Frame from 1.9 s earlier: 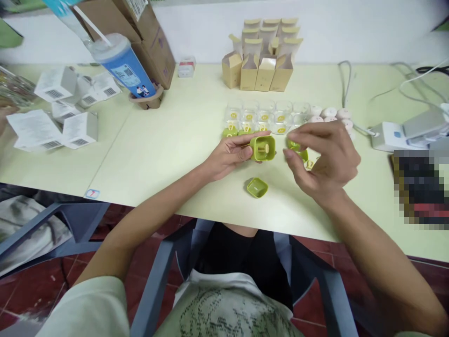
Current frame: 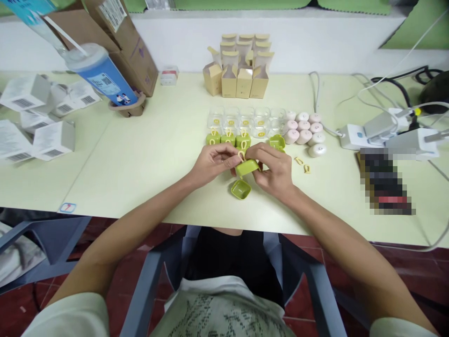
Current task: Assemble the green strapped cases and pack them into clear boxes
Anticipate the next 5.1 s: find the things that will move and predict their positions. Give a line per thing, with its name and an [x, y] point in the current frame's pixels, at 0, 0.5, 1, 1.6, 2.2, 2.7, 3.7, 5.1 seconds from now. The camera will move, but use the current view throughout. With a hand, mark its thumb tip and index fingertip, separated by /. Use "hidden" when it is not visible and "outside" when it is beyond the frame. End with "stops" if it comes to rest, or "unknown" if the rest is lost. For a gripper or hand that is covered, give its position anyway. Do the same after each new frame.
green plastic case cap: [247, 168] [234, 159] [269, 134] [258, 144] [258, 139] stops
green plastic case cap: [240, 189] [240, 189] [240, 189] [240, 189] [240, 189] [240, 189] [235, 153] [238, 156]
yellow loop strap: [241, 156] [231, 151] [272, 127] [259, 136] stops
yellow loop strap: [288, 164] [288, 164] [288, 164] [288, 164] [288, 164] [288, 164] [238, 147] hidden
left hand: [244, 161]/[242, 162] [236, 148]/[230, 156] [200, 122]/[195, 124] [203, 136]/[203, 132] [202, 136]/[204, 132] [247, 205]/[246, 187] [241, 165]/[243, 142] [244, 169]/[249, 146]
right hand: [252, 161]/[243, 166] [236, 169]/[232, 153] [261, 144]/[271, 132] [256, 148]/[260, 142] [264, 143]/[262, 143] [308, 172]/[306, 163] [244, 156]/[236, 158] [248, 156]/[237, 163]

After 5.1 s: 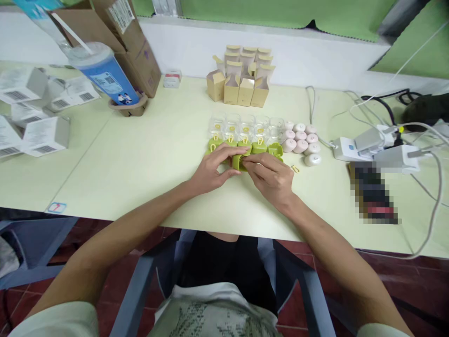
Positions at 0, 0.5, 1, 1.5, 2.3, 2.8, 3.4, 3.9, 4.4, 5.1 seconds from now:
green plastic case cap: [239, 162] [239, 164] [240, 163] [244, 161] [254, 168] [248, 172] [252, 152] [257, 160] stops
yellow loop strap: hidden hidden hidden [244, 160] [243, 163] [237, 164] [251, 156] [260, 152] stops
left hand: [244, 175]/[251, 153] [244, 177]/[251, 153] [245, 176]/[252, 153] [242, 176]/[252, 149] [239, 166]/[242, 159] [237, 163]/[231, 165] [218, 139]/[220, 140] [206, 141]/[207, 138] stops
right hand: [249, 162]/[238, 168] [244, 165]/[238, 171] [248, 168]/[241, 173] [243, 166]/[244, 158] [244, 166]/[248, 161] [238, 172]/[241, 164] [262, 156]/[256, 139] [262, 162]/[258, 163] [262, 160]/[260, 160] [278, 157]/[270, 150]

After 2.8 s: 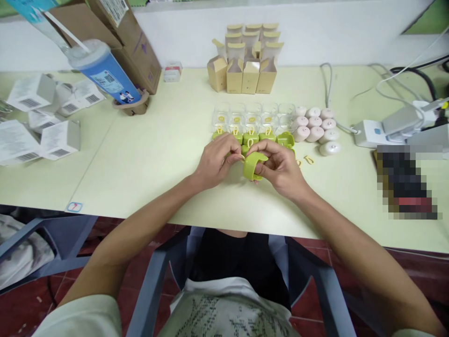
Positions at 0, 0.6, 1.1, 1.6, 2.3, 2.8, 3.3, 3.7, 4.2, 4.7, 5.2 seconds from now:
green plastic case cap: [255, 166] [259, 143] [265, 151] stops
green plastic case cap: hidden hidden hidden hidden [283, 156] [253, 194] [244, 195] [239, 198] [244, 141] [253, 155] [254, 162]
green plastic case cap: [285, 140] [285, 140] [285, 140] [285, 142] [284, 143] [248, 175] [242, 178] stops
yellow loop strap: [243, 157] [258, 148] [268, 143] stops
yellow loop strap: hidden hidden hidden hidden hidden [299, 163] [305, 158] [295, 151] [274, 137] [260, 153] [258, 153]
left hand: [243, 157]/[237, 159] [221, 131]/[223, 132] [210, 135]/[210, 131] [209, 137]/[211, 131] [210, 133]/[210, 130] [210, 125]/[210, 129] [242, 211]/[242, 193] [237, 204]/[238, 206] [242, 153]/[243, 136] [253, 170]/[257, 145] [255, 173]/[261, 150]
right hand: [243, 166]/[247, 157] [271, 147]/[263, 128] [270, 154]/[266, 155] [271, 152]/[269, 151] [289, 148]/[280, 141] [253, 184]/[248, 189] [313, 167]/[294, 164] [298, 171]/[292, 176] [268, 144]/[267, 139] [266, 163]/[256, 164] [263, 164]/[258, 171]

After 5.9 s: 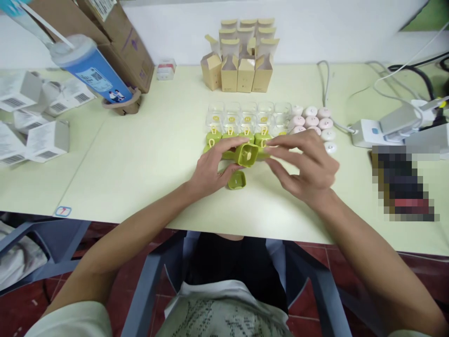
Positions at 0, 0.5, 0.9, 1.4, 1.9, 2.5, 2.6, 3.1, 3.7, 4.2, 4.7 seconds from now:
green plastic case cap: [246, 154] [251, 160] [253, 162] [259, 162] [255, 173] [256, 176] [256, 173] [293, 124] [281, 141] stops
yellow loop strap: [248, 155] [251, 161] [254, 162] [248, 156] [243, 168] [243, 170] [243, 167] [267, 146] [283, 132] stops
left hand: [245, 167]/[246, 140] [245, 173]/[247, 141] [246, 174]/[250, 144] [245, 173]/[255, 149] [243, 169]/[242, 166] [240, 172]/[238, 165] [238, 168]/[237, 163] [216, 136]/[214, 140] [205, 135]/[203, 130] [204, 133]/[203, 129] [244, 186]/[244, 181]
right hand: [264, 160]/[259, 153] [252, 165]/[252, 152] [252, 165]/[253, 152] [255, 162]/[253, 149] [250, 174]/[250, 161] [249, 177]/[249, 165] [249, 172]/[248, 160] [300, 130]/[293, 115] [285, 146]/[282, 140] [286, 139]/[288, 143] [304, 162]/[300, 160]

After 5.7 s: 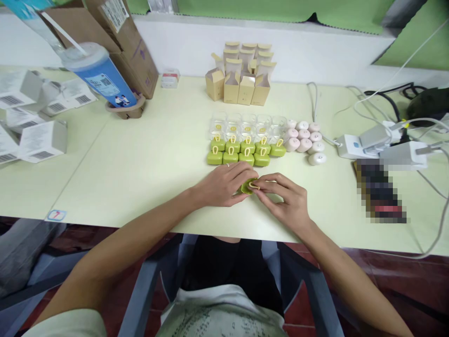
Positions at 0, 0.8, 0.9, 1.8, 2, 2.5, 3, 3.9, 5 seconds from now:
green plastic case cap: [247, 186] [248, 189] [248, 189] [247, 187] [252, 181] [256, 169] [264, 177] [295, 150] [278, 162]
yellow loop strap: [253, 185] [253, 189] [252, 189] [252, 183] [252, 181] [252, 177] [252, 173] [278, 160] [280, 155]
left hand: [251, 191]/[259, 179] [252, 195]/[262, 182] [252, 196]/[262, 182] [253, 198]/[259, 177] [257, 193]/[260, 172] [255, 185]/[259, 159] [256, 177]/[247, 181] [228, 151]/[226, 159] [209, 144]/[202, 139]
right hand: [258, 188]/[251, 188] [255, 192]/[252, 202] [254, 193]/[251, 202] [257, 194]/[246, 198] [263, 189]/[256, 188] [253, 173]/[257, 162] [257, 180]/[258, 170] [285, 151]/[287, 141] [279, 166]/[282, 162]

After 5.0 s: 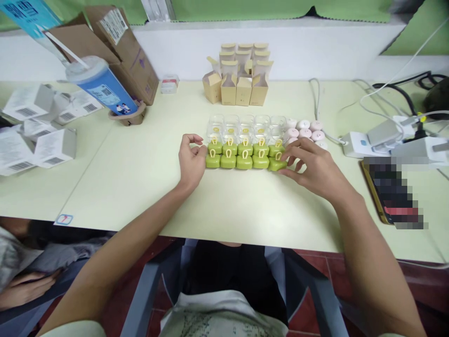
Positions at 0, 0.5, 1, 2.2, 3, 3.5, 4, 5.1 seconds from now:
green case cap with strap: [213, 161] [213, 161] [213, 161] [213, 161] [211, 159] [209, 184] [205, 185] [205, 185]
green case cap with strap: [215, 148] [215, 148] [215, 148] [215, 148] [215, 146] [210, 162] stops
small white rounded device: [311, 160] [311, 160] [311, 160] [311, 160] [336, 142] [340, 166] hidden [293, 167]
left hand: [206, 147]/[199, 143] [205, 150]/[200, 143] [201, 148]/[199, 142] [199, 144]/[195, 140] [216, 153]/[218, 151] [213, 188]/[217, 179] [223, 164]/[217, 158] [215, 165]/[210, 162]
right hand: [278, 169]/[280, 164] [272, 165]/[282, 160] [275, 157]/[280, 157] [340, 136]/[356, 144] [349, 123]/[330, 140] [332, 129]/[329, 160] [299, 149]/[295, 175] [273, 164]/[277, 165]

